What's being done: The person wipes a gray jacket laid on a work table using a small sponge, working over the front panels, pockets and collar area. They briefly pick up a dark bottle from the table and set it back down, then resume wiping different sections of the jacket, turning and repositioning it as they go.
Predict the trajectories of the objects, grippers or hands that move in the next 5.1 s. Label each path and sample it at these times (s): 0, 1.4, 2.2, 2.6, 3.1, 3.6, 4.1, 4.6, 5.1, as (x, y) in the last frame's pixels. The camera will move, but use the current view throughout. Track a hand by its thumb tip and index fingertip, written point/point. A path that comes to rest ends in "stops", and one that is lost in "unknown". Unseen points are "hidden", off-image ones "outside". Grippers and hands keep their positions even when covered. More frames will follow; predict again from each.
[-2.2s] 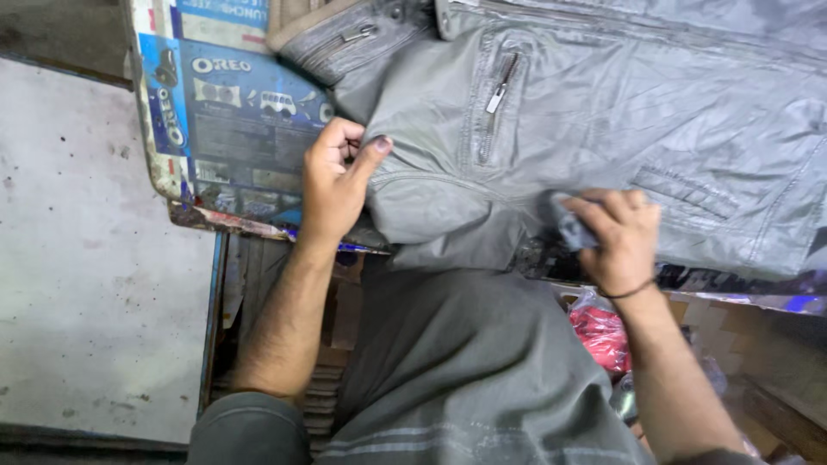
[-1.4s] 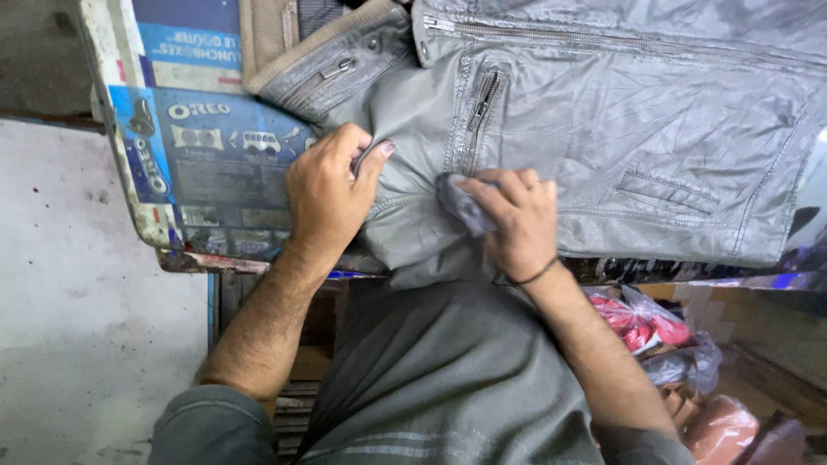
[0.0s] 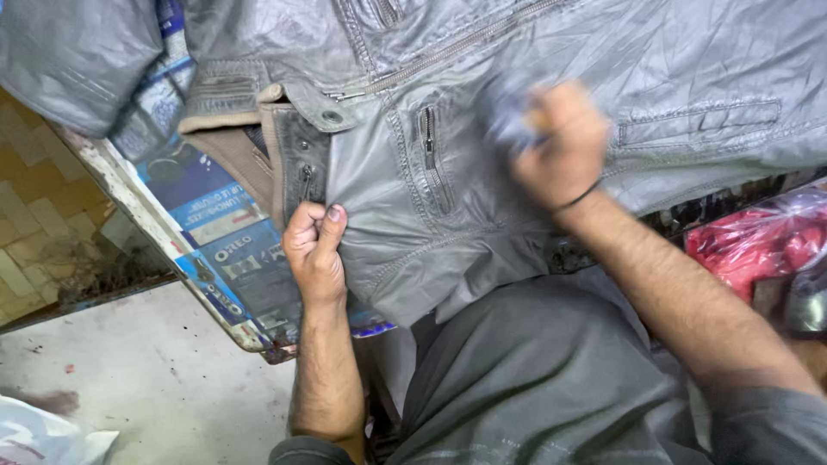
gray leather jacket: (498, 32) (493, 37) (466, 40) (493, 29) (509, 29) (531, 34) (503, 28) (502, 33) (533, 37)
small sponge wrapped in blue-gray cloth: (508, 116) (504, 99) (505, 79) (705, 174) (748, 174) (564, 220) (501, 243) (695, 142) (761, 137)
left hand: (336, 207)/(334, 229) (333, 213)/(329, 232) (328, 218)/(320, 239) (346, 245)/(323, 231) (395, 279)/(334, 246) (529, 352)/(541, 345) (488, 318)/(487, 304) (480, 321)/(478, 305) (640, 229)/(654, 213)
right hand: (509, 135)/(515, 111) (499, 104)/(509, 75) (500, 109)/(489, 79) (688, 190)/(692, 162) (764, 166)/(755, 148) (597, 222)/(576, 211) (528, 240)/(504, 229) (693, 137)/(706, 122) (811, 132)/(818, 102)

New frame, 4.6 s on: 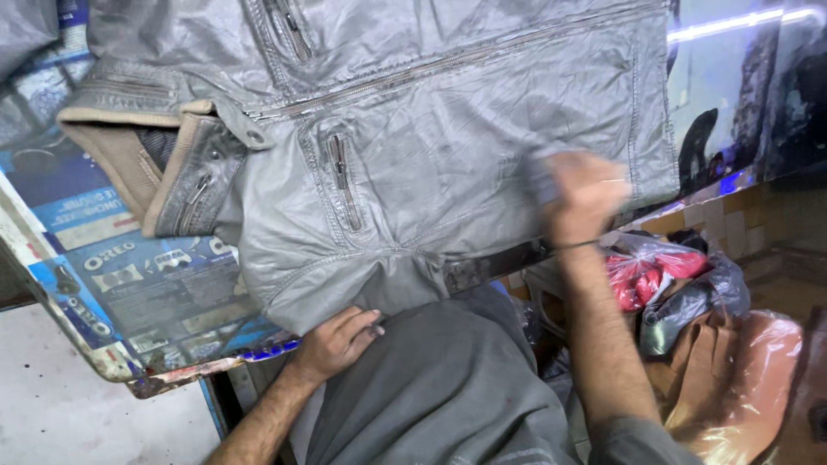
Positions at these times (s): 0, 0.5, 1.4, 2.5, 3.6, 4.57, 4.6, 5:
gray leather jacket: (401, 78) (417, 78) (404, 74) (394, 73) (394, 77) (387, 81) stops
small sponge wrapped in blue-gray cloth: (541, 178) (586, 180) (534, 193) (546, 183) (569, 170) (552, 198) (540, 197) (519, 194)
left hand: (377, 331)/(376, 314) (502, 240)/(510, 226) (546, 150)/(572, 110) (550, 143)/(569, 106) (538, 157)/(569, 112) (536, 164)/(568, 121) (536, 163)/(568, 120) (533, 158)/(564, 116)
right hand: (540, 174)/(547, 163) (614, 179)/(615, 157) (558, 206)/(549, 176) (552, 200)/(539, 180) (571, 163)/(590, 161) (538, 192)/(545, 189) (537, 192)/(543, 188) (538, 210)/(528, 180)

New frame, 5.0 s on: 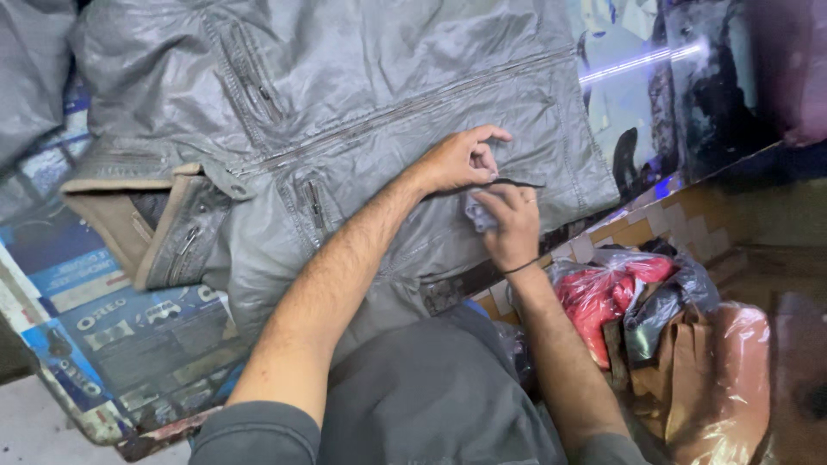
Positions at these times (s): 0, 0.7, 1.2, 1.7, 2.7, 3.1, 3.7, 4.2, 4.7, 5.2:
gray leather jacket: (355, 127) (763, 10) stops
small sponge wrapped in blue-gray cloth: (482, 209) (624, 193) (627, 149) (613, 154) (614, 146) (648, 146) (660, 142) (666, 145) (639, 153) (629, 158)
dark plastic bottle: hidden outside outside outside (671, 6) (680, 1) outside outside outside outside
left hand: (489, 178)/(509, 141) (498, 186)/(506, 167) (679, 12)/outside outside (711, 8)/outside (719, 3)/outside outside outside outside outside
right hand: (500, 222)/(487, 196) (611, 201)/(618, 179) (626, 153)/(625, 141) (612, 153)/(606, 140) (616, 154)/(607, 147) (651, 153)/(637, 142) (666, 146)/(647, 136) (668, 146)/(652, 138) (640, 155)/(630, 143) (629, 160)/(619, 149)

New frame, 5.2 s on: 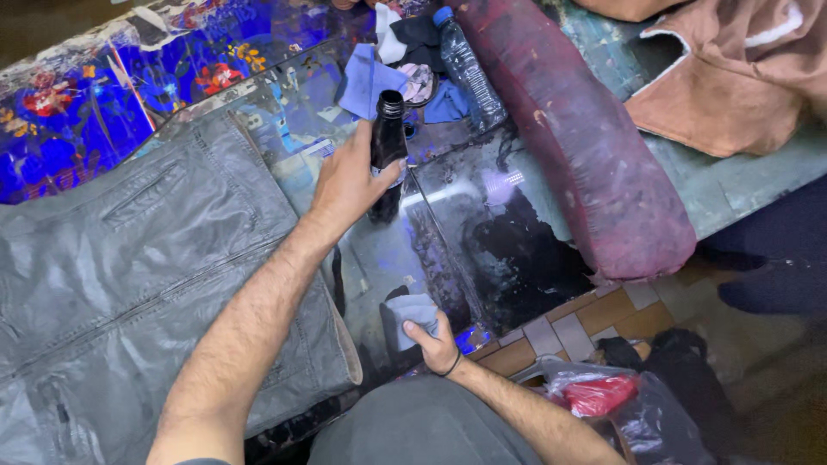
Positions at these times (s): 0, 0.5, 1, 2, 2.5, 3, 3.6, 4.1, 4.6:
dark plastic bottle: (388, 158) (390, 163) (403, 176) (410, 197) stops
left hand: (401, 162)/(372, 126) (401, 167)/(374, 130) (413, 188)/(396, 145) (427, 197)/(430, 163) stops

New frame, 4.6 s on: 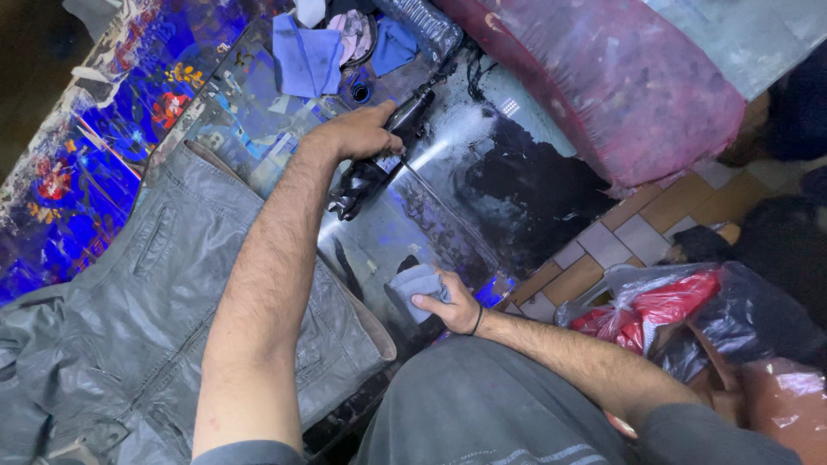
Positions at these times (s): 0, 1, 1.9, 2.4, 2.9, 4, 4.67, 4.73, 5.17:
small sponge wrapped in blue-gray cloth: (417, 292) (414, 291) (412, 292) (415, 292) (416, 290) (444, 248) (486, 159) (496, 173) (526, 247)
dark plastic bottle: (381, 156) (373, 156) (371, 155) (371, 154) (372, 153) (376, 159) (359, 136) (349, 114) (355, 21)
left hand: (401, 151)/(395, 112) (394, 152)/(387, 107) (394, 153)/(388, 110) (396, 153)/(388, 110) (397, 152)/(392, 118) (393, 161)/(396, 122) (371, 134)/(376, 92) (358, 106)/(358, 66) outside
right hand: (415, 298)/(404, 283) (411, 302)/(404, 284) (410, 303)/(405, 283) (412, 301)/(403, 282) (412, 301)/(404, 281) (441, 248)/(438, 229) (498, 141)/(484, 143) (511, 158)/(496, 157) (534, 242)/(522, 228)

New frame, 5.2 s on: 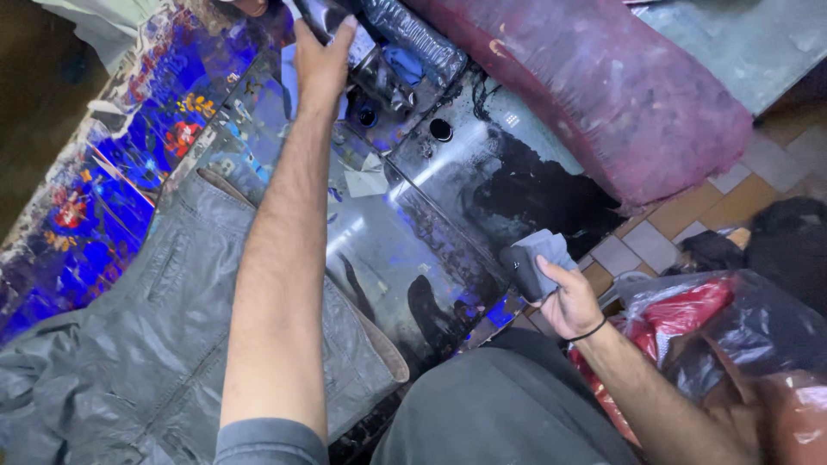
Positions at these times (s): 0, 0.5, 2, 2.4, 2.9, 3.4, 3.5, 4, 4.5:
small sponge wrapped in blue-gray cloth: (536, 264) (520, 211) (503, 187) (500, 202) (513, 186) (510, 151) (504, 196) (477, 185) (464, 238)
dark plastic bottle: (359, 49) (394, 65) (396, 44) stops
left hand: (352, 8)/(314, 4) (369, 40)/(326, 30) (309, 384)/(280, 381) (309, 382)/(283, 378) (306, 382)/(280, 377) (305, 389)/(291, 378) (303, 392)/(288, 380) (319, 376)/(298, 359) (205, 383)/(193, 372)
right hand: (544, 258)/(531, 244) (509, 215)/(511, 191) (534, 198)/(511, 185) (525, 196)/(500, 190) (512, 189)/(493, 184) (521, 181)/(517, 163) (515, 198)/(513, 178) (474, 180)/(481, 168) (467, 234)/(467, 222)

